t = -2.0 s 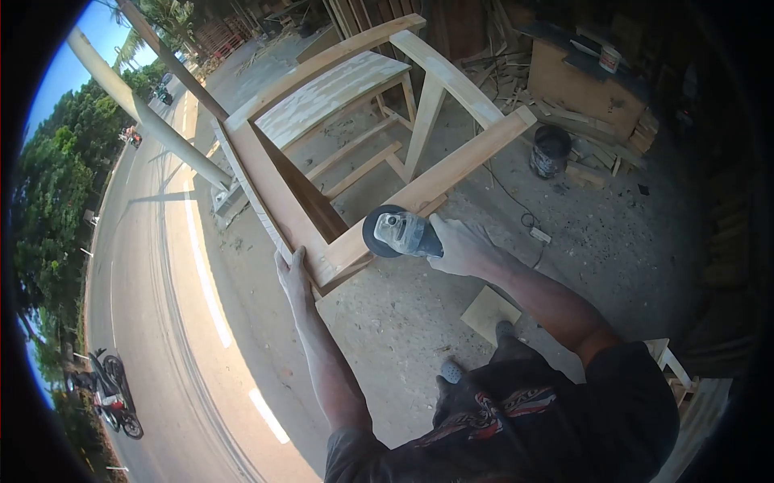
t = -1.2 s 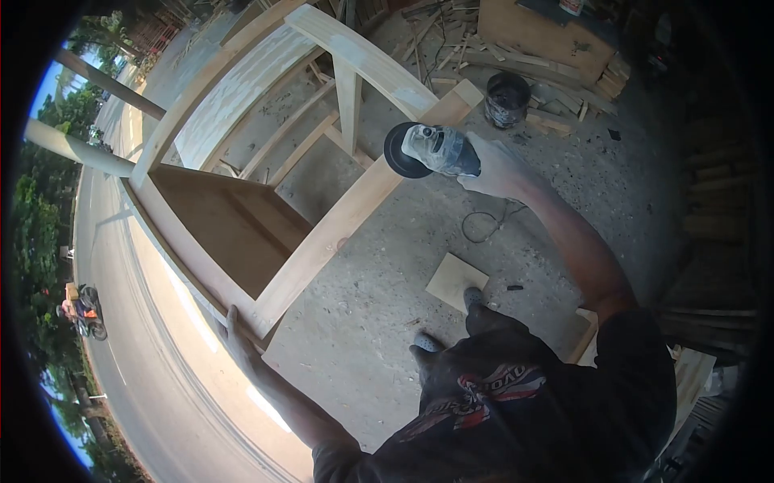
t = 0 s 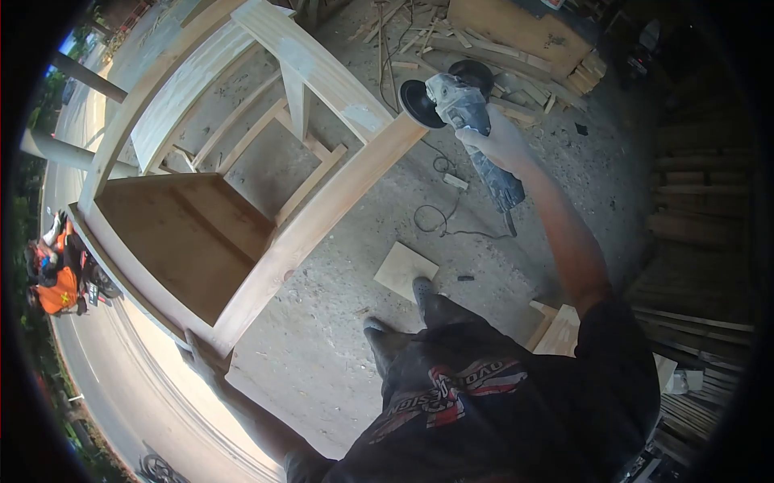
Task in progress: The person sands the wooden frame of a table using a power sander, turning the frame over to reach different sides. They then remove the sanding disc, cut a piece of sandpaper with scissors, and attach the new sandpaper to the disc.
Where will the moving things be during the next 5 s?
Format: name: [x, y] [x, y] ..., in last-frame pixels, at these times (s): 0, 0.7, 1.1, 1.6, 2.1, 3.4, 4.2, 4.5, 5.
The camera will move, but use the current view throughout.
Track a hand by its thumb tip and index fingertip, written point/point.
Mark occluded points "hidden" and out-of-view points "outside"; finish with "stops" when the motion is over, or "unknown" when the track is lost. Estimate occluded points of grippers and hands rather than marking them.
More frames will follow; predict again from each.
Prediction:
power sander with black disc: [466, 115] [484, 156] [486, 190] [277, 341] [329, 291] [489, 154] [399, 291] [304, 362] [323, 342]
left hand: [185, 332]/[179, 325] [205, 348]/[199, 344] [206, 344]/[199, 340] [212, 339]/[200, 334] [218, 344]/[207, 337] [214, 347]/[212, 353] [218, 345]/[213, 339] [210, 345]/[204, 335] [209, 340]/[200, 331]
right hand: [462, 135]/[476, 117] [477, 172]/[484, 167] [479, 213]/[491, 195] [302, 363]/[292, 324] [350, 323]/[359, 289] [484, 174]/[495, 161] [405, 318]/[420, 286] [335, 374]/[322, 352] [344, 359]/[340, 334]

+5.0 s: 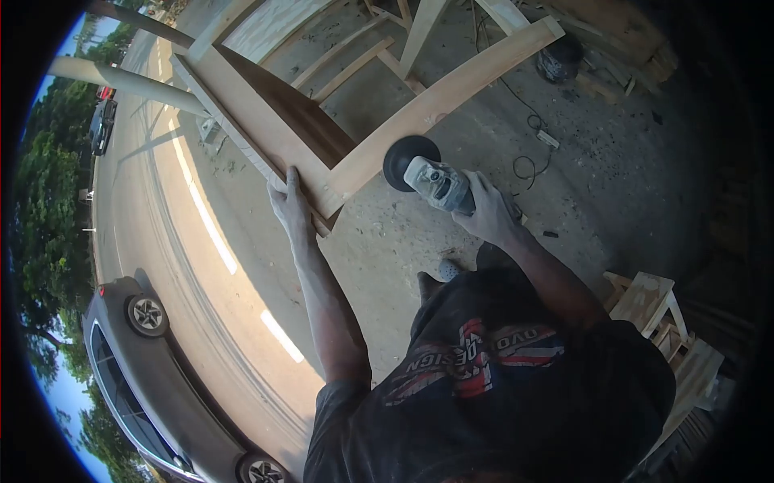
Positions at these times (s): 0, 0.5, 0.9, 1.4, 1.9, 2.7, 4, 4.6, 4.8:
power sander with black disc: [438, 184] [565, 89] [608, 46] [548, 7] outside outside outside outside outside
left hand: [292, 169]/[281, 169] [283, 179]/[288, 186] [406, 99]/[356, 87] [527, 97]/[504, 78] stops
right hand: [456, 213]/[461, 173] [565, 111]/[577, 93] [610, 64]/[612, 52] [574, 22]/[565, 1] outside outside [555, 2]/outside outside outside

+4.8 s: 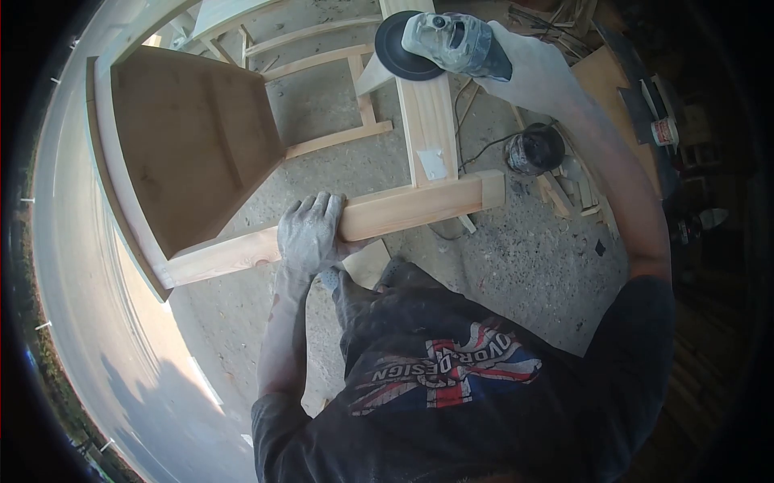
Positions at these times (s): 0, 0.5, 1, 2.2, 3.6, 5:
power sander with black disc: [453, 45] [485, 131] [464, 136] [471, 34] [502, 153] [565, 31]
left hand: [365, 234]/[341, 204] [368, 227]/[342, 203] [365, 227]/[338, 204] [363, 233]/[342, 204] [366, 240]/[346, 208] [367, 259]/[347, 221]
right hand: [486, 74]/[491, 35] [515, 156]/[520, 116] [503, 163]/[497, 114] [511, 60]/[505, 18] [521, 171]/[518, 137] [564, 43]/[562, 49]

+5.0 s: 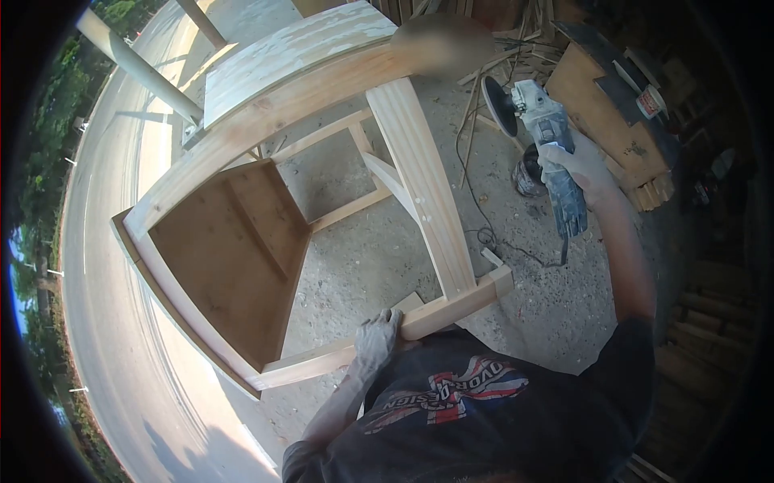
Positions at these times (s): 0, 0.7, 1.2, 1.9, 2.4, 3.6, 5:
power sander with black disc: [544, 129] [449, 87] [429, 97] [433, 98] [462, 98] [463, 93] [455, 99]
left hand: [417, 344]/[396, 319] [407, 308]/[397, 294] [451, 130]/[452, 143] [460, 111]/[455, 118] [487, 108]/[479, 116] [490, 105]/[481, 108] [488, 112]/[474, 112]
right hand: [544, 150]/[543, 144] [442, 127]/[466, 105] [429, 146]/[464, 117] [442, 152]/[462, 109] [476, 152]/[490, 110] stops

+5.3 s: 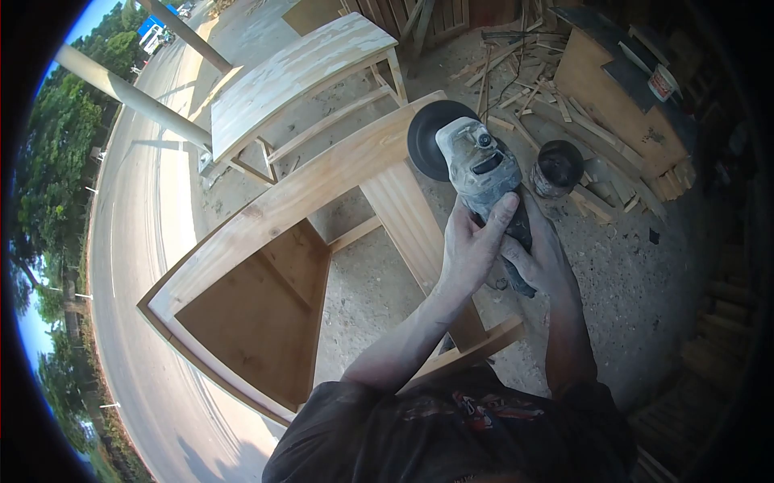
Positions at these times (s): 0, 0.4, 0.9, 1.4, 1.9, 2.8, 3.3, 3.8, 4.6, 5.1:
power sander with black disc: [480, 170] [433, 182] [443, 163] [466, 155] [276, 262] [320, 234] [356, 203] [205, 305] [174, 336] [177, 341]
left hand: [511, 195]/[499, 181] [464, 208]/[459, 191] [474, 187]/[471, 172] [497, 179]/[489, 167] [289, 286]/[309, 256] [339, 268]/[356, 236] [370, 237]/[385, 214] [208, 329]/[225, 302] [176, 351]/[187, 326] [177, 356]/[188, 330]
right hand: [497, 238]/[511, 179] [460, 246]/[474, 181] [469, 232]/[483, 164] [483, 223]/[499, 165] [316, 313]/[315, 237] [356, 300]/[362, 231] [373, 271]/[392, 212] [235, 354]/[228, 293] [199, 370]/[180, 324] [205, 370]/[180, 328]

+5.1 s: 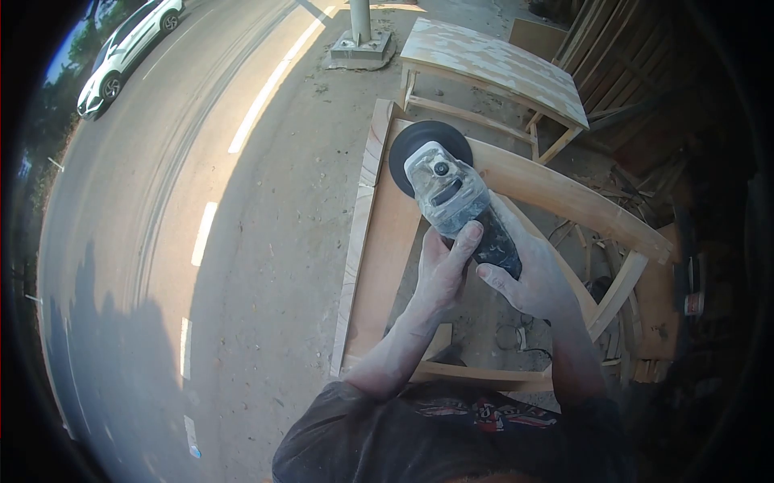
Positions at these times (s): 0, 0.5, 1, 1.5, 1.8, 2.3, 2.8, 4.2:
power sander with black disc: [449, 196] [470, 194] [543, 230] [503, 219] [562, 235] [617, 261] [571, 248] [639, 281]
left hand: [471, 222]/[476, 201] [495, 224]/[498, 206] [565, 265]/[556, 245] [526, 253]/[522, 231] [579, 266]/[570, 248] [627, 292]/[619, 277] [587, 282]/[579, 259] [648, 308]/[639, 294]
right hand: [483, 268]/[495, 194] [500, 267]/[515, 197] [547, 298]/[567, 247] [511, 289]/[535, 228] [558, 299]/[581, 251] [605, 313]/[612, 284] [560, 305]/[581, 265] [625, 321]/[630, 300]

